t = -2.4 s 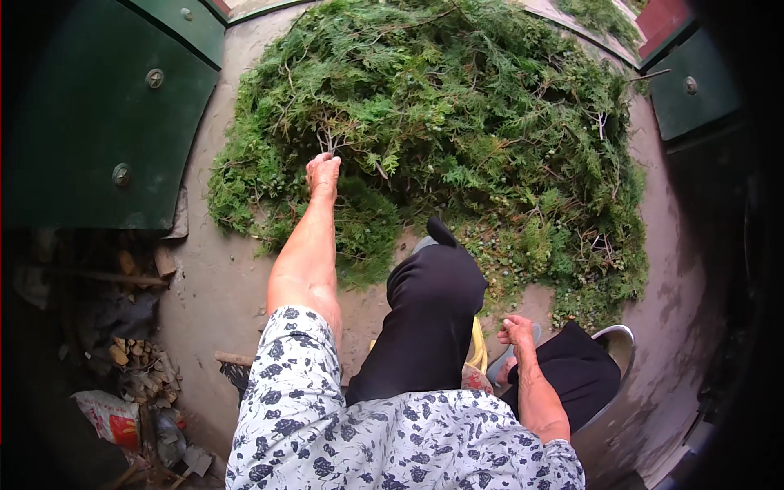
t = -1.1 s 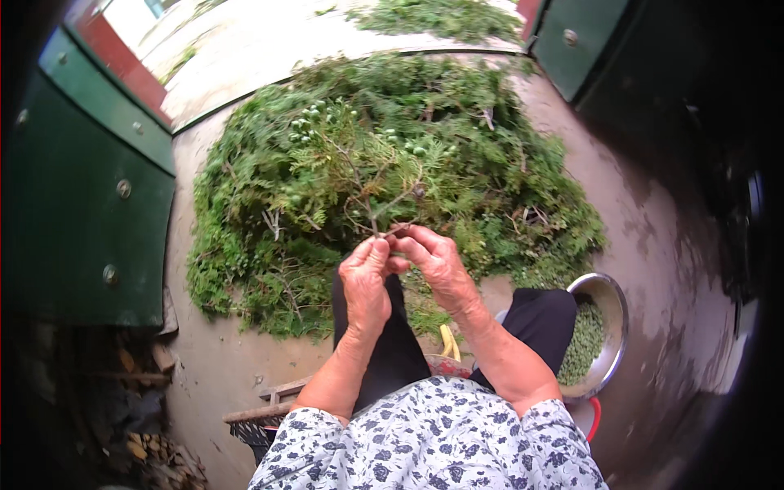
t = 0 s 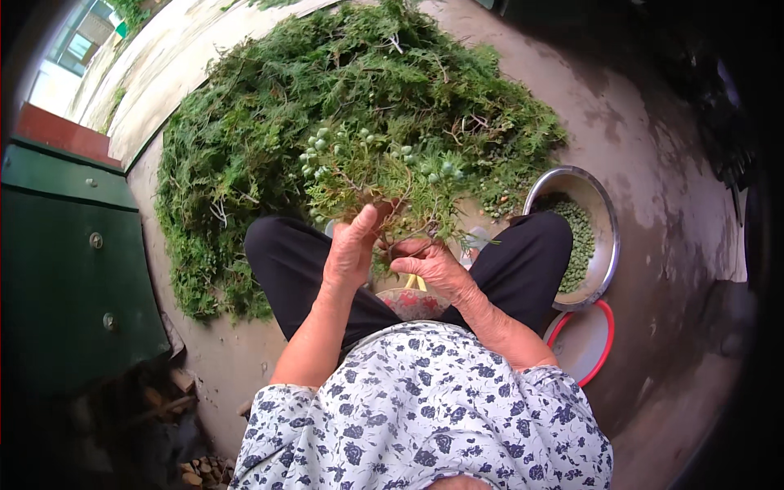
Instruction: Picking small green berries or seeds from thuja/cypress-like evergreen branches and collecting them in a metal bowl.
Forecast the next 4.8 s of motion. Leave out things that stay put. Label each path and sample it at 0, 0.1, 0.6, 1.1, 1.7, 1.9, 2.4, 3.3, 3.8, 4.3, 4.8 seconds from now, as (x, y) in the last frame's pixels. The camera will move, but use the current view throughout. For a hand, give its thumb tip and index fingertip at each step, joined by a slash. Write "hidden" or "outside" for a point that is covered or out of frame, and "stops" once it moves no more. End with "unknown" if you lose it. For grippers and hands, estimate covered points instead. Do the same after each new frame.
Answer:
thuja branch with green berries: (382, 186) (368, 195) (364, 200) (370, 209) (401, 243) (407, 240) (387, 202) (394, 216) (401, 218) (413, 225) (395, 223)
left hand: (370, 212)/(382, 199) (355, 207)/(366, 193) (343, 199)/(344, 193) (368, 194)/(370, 191) (404, 212)/(405, 210) (405, 215)/(406, 206) (367, 194)/(372, 189) (348, 195)/(364, 194) (420, 248)/(404, 213) (424, 256)/(422, 250) (387, 225)/(390, 227)
right hand: (396, 264)/(386, 248) (390, 275)/(379, 259) (388, 274)/(375, 263) (404, 296)/(410, 297) (388, 202)/(376, 184) (394, 192)/(389, 178) (590, 192)/(594, 178) (425, 212)/(422, 196) (428, 213)/(426, 201) (463, 189)/(466, 210) (567, 205)/(572, 193)

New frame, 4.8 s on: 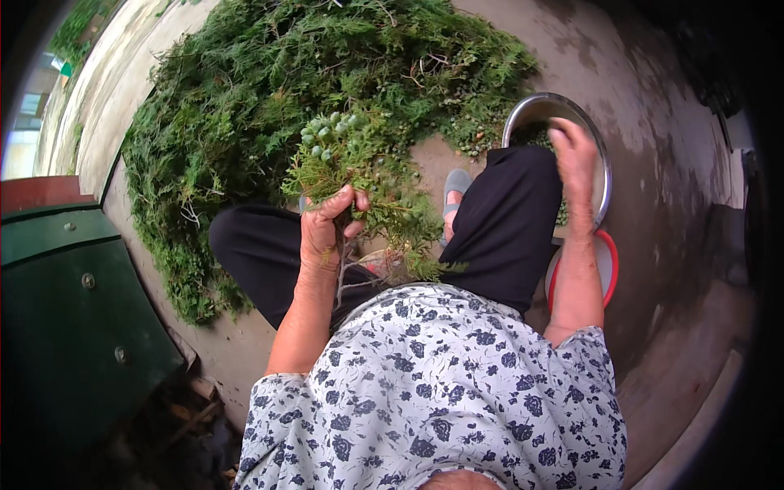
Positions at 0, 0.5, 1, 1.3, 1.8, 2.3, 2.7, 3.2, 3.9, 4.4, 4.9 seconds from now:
thuja branch with green berries: (355, 184) (353, 193) (375, 208) (367, 203) (365, 204) (359, 206) (358, 202) (347, 206) (350, 212) (351, 209) (353, 202)
small bunch of green berries: hidden hidden hidden hidden hidden hidden hidden (373, 178) (397, 180) (395, 185) hidden
left hand: (346, 188)/(352, 189) (337, 196)/(347, 184) (383, 237)/(384, 217) (368, 228)/(376, 228) (357, 232)/(371, 202) (338, 201)/(359, 198) (347, 204)/(365, 204) (309, 211)/(326, 214) (325, 230)/(350, 234) (330, 233)/(353, 239) (335, 218)/(355, 222)
right hand: (549, 134)/(552, 120) (395, 191)/(385, 177) (401, 164)/(395, 152) (410, 156)/(401, 156) (394, 188)/(391, 151) (385, 180)/(392, 163) (394, 162)/(399, 159) (585, 145)/(593, 130) (393, 213)/(391, 163) (385, 205)/(380, 181) (415, 141)/(418, 154)

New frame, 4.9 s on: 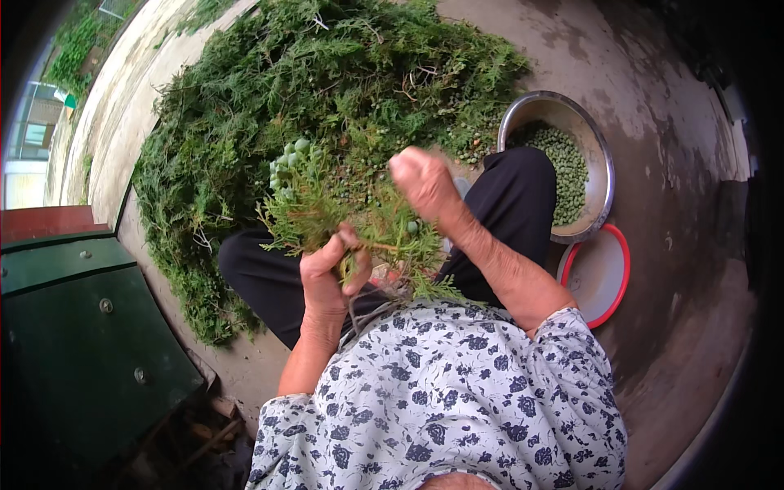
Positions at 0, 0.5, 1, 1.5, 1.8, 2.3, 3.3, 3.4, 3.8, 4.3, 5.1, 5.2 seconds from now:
thuja branch with green berries: (343, 220) (320, 222) (320, 213) (318, 209) (316, 209) (334, 196) (345, 192) (344, 192) (344, 197) (345, 190) (354, 202) (355, 202)
small green berry: hidden hidden hidden hidden hidden hidden (383, 174) (383, 178) (421, 157) hidden hidden hidden
left hand: (327, 237)/(347, 239) (273, 231)/(292, 230) (283, 213)/(301, 206) (304, 213)/(320, 205) (312, 212)/(315, 199) (366, 210)/(358, 196) (379, 218)/(380, 217) (379, 217)/(380, 215) (373, 218)/(375, 229) (374, 217)/(375, 224) (374, 227)/(372, 212) (374, 226)/(372, 212)
right hand: (400, 157)/(405, 169) (583, 155)/(585, 146) (604, 180)/(609, 172) (387, 208)/(393, 211) (380, 211)/(378, 210) (377, 222)/(377, 220) (387, 183)/(385, 188) (388, 180)/(384, 188) (436, 136)/(420, 144) (389, 174)/(393, 174) (384, 174)/(376, 181) (382, 181)/(374, 184)

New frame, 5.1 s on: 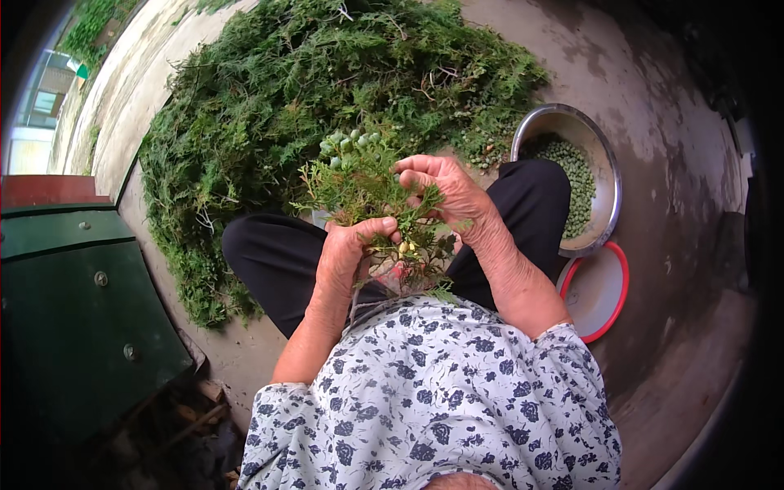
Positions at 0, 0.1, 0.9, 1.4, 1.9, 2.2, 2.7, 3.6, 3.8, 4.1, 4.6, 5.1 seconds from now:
thuja branch with green berries: (371, 194) (373, 194) (351, 199) (351, 201) (371, 199) (379, 202) (382, 202) (383, 204) (383, 206) (379, 209) (362, 198) (361, 189)
small green berry: hidden hidden hidden (422, 181) (416, 169) (419, 164) (570, 139) hidden hidden hidden hidden hidden
small green berry: hidden hidden hidden hidden hidden hidden hidden (409, 196) (415, 192) (463, 150) hidden hidden
left hand: (390, 221)/(389, 206) (390, 220)/(388, 206) (319, 202)/(331, 193) (332, 205)/(345, 198) (404, 221)/(394, 197) (415, 223)/(401, 195) (407, 221)/(393, 199) (418, 239)/(410, 202) (415, 238)/(407, 201) (402, 239)/(392, 202) (346, 204)/(353, 181) (361, 222)/(354, 180)
right hand: (406, 169)/(395, 175) (403, 175)/(394, 178) (552, 154)/(550, 147) (425, 181)/(421, 182) (418, 171)/(416, 166) (418, 174)/(419, 162) (568, 147)/(576, 138) (421, 200)/(404, 187) (421, 201)/(412, 190) (476, 157)/(467, 145) (603, 199)/(607, 189) (513, 159)/(509, 150)

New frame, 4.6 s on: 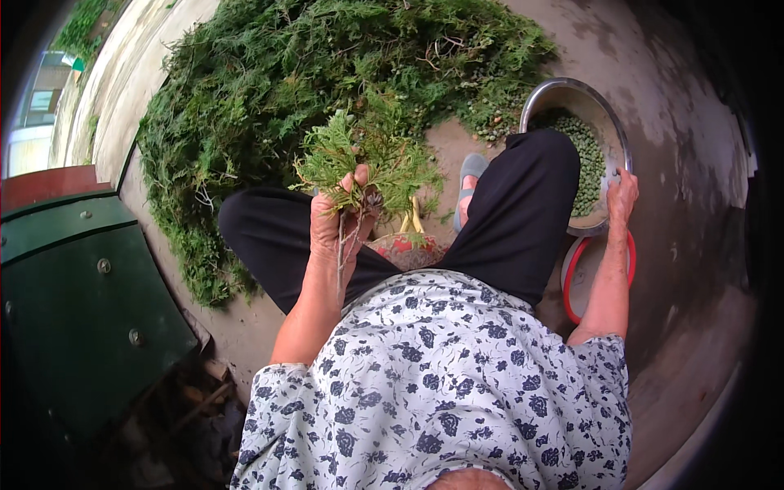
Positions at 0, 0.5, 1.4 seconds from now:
left hand: (344, 175)/(352, 152) (359, 194)/(352, 149) (410, 204)/(390, 163)
right hand: (613, 178)/(618, 169) (523, 130)/(518, 120) (400, 164)/(399, 151)

